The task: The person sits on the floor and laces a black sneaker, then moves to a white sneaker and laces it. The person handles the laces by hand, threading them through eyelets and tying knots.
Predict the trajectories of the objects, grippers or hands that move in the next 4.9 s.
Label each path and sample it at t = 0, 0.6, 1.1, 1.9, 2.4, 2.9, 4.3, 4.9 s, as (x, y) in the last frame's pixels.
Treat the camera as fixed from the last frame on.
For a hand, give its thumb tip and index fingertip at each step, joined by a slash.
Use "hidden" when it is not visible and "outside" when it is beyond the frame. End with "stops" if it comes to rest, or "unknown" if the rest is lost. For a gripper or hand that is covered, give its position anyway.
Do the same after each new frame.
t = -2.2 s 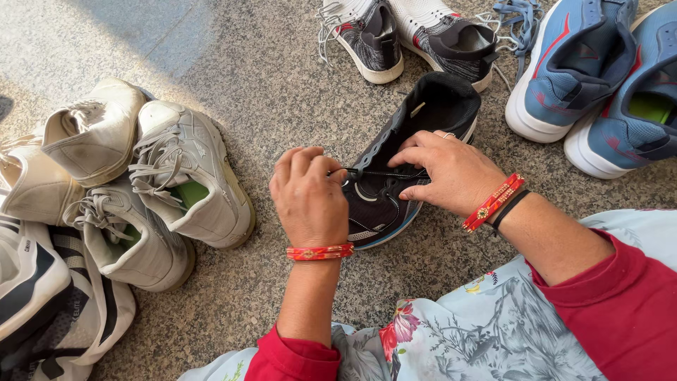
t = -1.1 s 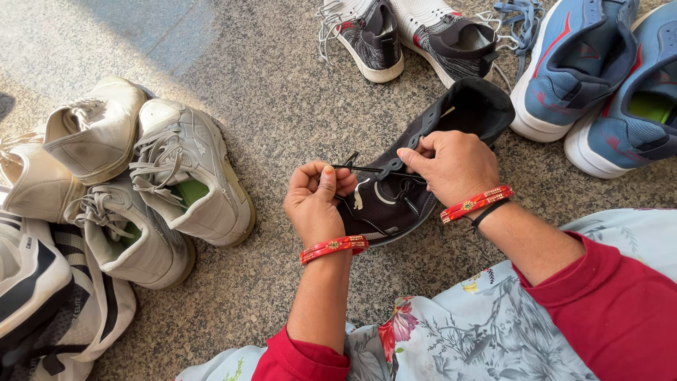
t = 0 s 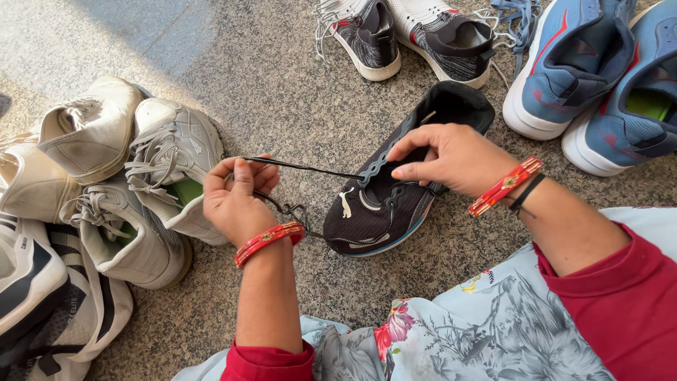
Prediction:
black sneaker with white logo: (407, 169) (410, 170) (409, 168) (412, 163) (414, 158) stops
black shoelace: (296, 180) (356, 182) (284, 194) (280, 189) (280, 177) (285, 188) (280, 178) (300, 173)
left hand: (238, 160)/(240, 160) (345, 171)/(329, 171) (379, 184)/(376, 183) (383, 187)/(375, 169) (343, 194)/(348, 181) (358, 196)/(363, 189) (191, 154)/(191, 154) (265, 149)/(254, 133)
right hand: (398, 175)/(393, 164) (400, 183)/(395, 165) (405, 173)/(407, 171) (409, 200)/(402, 171) (400, 176)/(404, 165) (401, 154)/(414, 149) (397, 197)/(385, 175) (390, 191)/(384, 174)

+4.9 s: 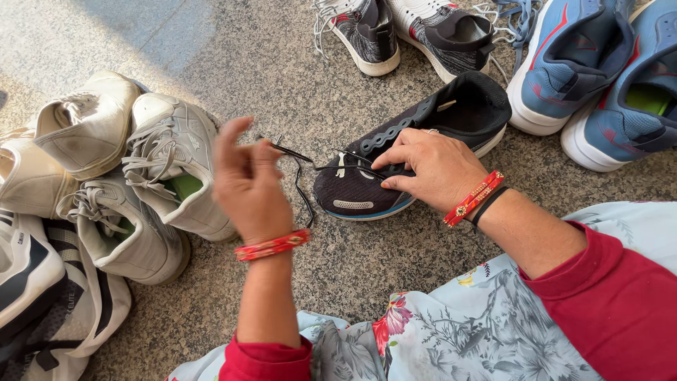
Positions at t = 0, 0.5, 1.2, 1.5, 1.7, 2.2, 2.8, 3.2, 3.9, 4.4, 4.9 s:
black sneaker with white logo: (413, 149) (412, 151) (414, 150) (416, 153) (423, 179) (417, 188) (428, 177) (648, 75) outside outside outside
black shoelace: (299, 169) (327, 142) (285, 177) (306, 163) (351, 164) (393, 140) (417, 127) outside outside outside outside
left hand: (264, 145)/(253, 129) (324, 142)/(325, 144) (297, 199)/(304, 191) (315, 165)/(312, 155) (350, 153)/(346, 141) (393, 161)/(388, 141) (392, 168)/(340, 152) (579, 97)/(531, 41) outside outside outside
right hand: (388, 187)/(383, 170) (377, 182)/(372, 147) (407, 200)/(397, 155) (401, 194)/(403, 165) (372, 173)/(378, 163) (403, 136)/(388, 124) (441, 153)/(444, 137) (676, 60)/(671, 59) outside outside outside

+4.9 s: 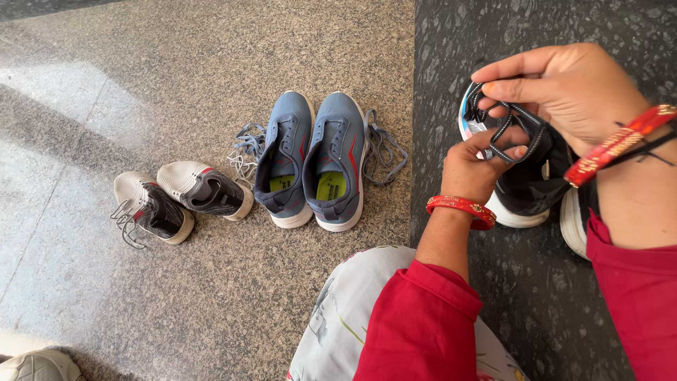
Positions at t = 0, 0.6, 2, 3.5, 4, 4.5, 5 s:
black shoelace: (508, 125) (474, 161) (484, 188) hidden hidden hidden hidden
grey-white sneaker with green insole: (42, 367) (42, 367) (42, 367) (185, 259) (187, 291) (178, 291) (170, 305)
off-white shoelace: outside outside outside outside outside outside (67, 332)
left hand: (521, 152)/(510, 130) (452, 165)/(454, 147) (341, 178)/(345, 168) (238, 278)/(243, 260) (167, 301)/(159, 294) (181, 317)/(153, 295) (183, 325)/(168, 309)
right hand: (504, 87)/(492, 76) (494, 138)/(481, 128) (357, 199)/(356, 172) (267, 274)/(259, 254) (232, 272)/(235, 246) (227, 293)/(205, 256) (219, 303)/(196, 270)

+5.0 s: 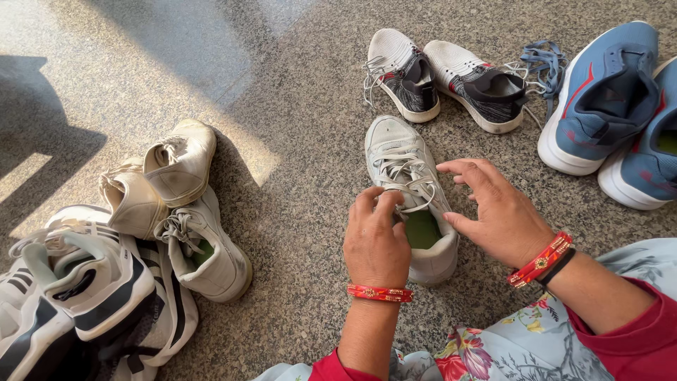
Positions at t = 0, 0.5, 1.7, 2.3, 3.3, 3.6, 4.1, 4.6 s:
grey-white sneaker with green insole: (410, 198) (411, 213) (411, 213) (411, 213) (411, 215) (411, 214) (408, 210) (406, 211)
off-white shoelace: (405, 178) (392, 202) (396, 197) (409, 194) (406, 189) (406, 188) (374, 192) (384, 184)
left hand: (400, 225)/(398, 201) (379, 205)/(376, 203) (378, 205)/(378, 199) (356, 204)/(342, 190) (402, 216)/(407, 200) (417, 220)/(417, 209) (310, 204)/(317, 197) (402, 214)/(405, 207)
right hand: (447, 220)/(440, 173) (410, 231)/(408, 216) (419, 208)/(408, 211) (460, 166)/(450, 184) (427, 209)/(428, 191) (435, 214)/(439, 195) (433, 199)/(440, 189) (424, 209)/(430, 192)

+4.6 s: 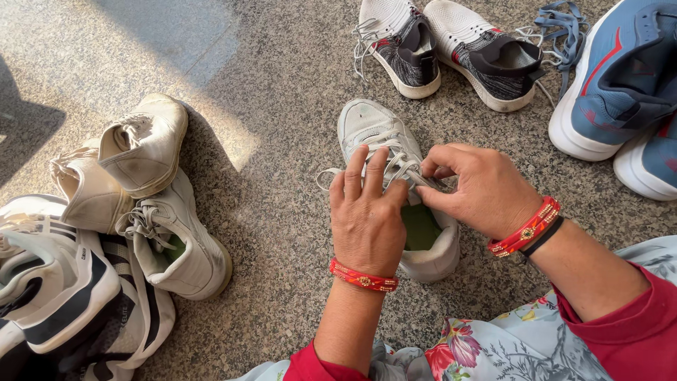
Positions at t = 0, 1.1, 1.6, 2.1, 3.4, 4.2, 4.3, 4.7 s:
grey-white sneaker with green insole: (402, 190) (397, 184) (417, 218) (424, 219) (381, 225) (397, 218) (395, 222) (391, 223)
off-white shoelace: (381, 161) (377, 165) (407, 200) (426, 211) (397, 201) (403, 213) (401, 218) (415, 216)
left hand: (398, 193)/(401, 186) (376, 204)/(349, 196) (363, 188)/(356, 190) (374, 184)/(373, 173) (376, 177)/(375, 176) (299, 163)/(288, 150) (319, 167)/(302, 146) (404, 199)/(402, 197)
right hand: (421, 189)/(428, 171) (414, 194)/(431, 165) (418, 187)/(425, 175) (420, 184)/(428, 173) (454, 139)/(460, 121) (417, 167)/(433, 166) (410, 174)/(423, 176) (429, 159)/(434, 144)

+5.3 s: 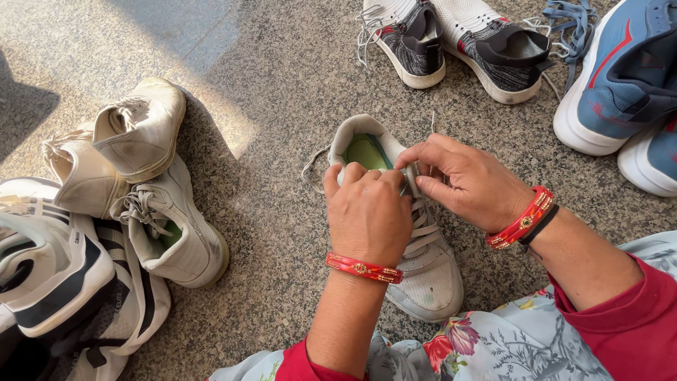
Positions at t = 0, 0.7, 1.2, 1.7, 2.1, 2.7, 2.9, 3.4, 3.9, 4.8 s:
grey-white sneaker with green insole: (395, 218) (383, 200) (375, 195) (374, 196) (377, 198) (377, 199) (382, 199) stops
off-white shoelace: (418, 220) (367, 197) (348, 192) (369, 196) (353, 194) (369, 205) (380, 203) (381, 203) (372, 202) (379, 195)
left hand: (404, 194)/(396, 181) (393, 179)/(394, 160) (288, 166)/(285, 172) (390, 182)/(394, 174) (295, 165)/(294, 169) (359, 194)/(371, 176) (374, 195)/(377, 184) (373, 192)/(365, 179) (335, 177)/(331, 180) (372, 197)/(374, 192)
right hand: (420, 183)/(402, 165) (423, 190)/(410, 164) (419, 193)/(411, 172) (420, 194)/(411, 173) (418, 205)/(414, 179) (403, 213)/(395, 183) (392, 221)/(390, 192) (398, 217)/(400, 205) (396, 219)/(402, 205) (395, 194)/(391, 175)

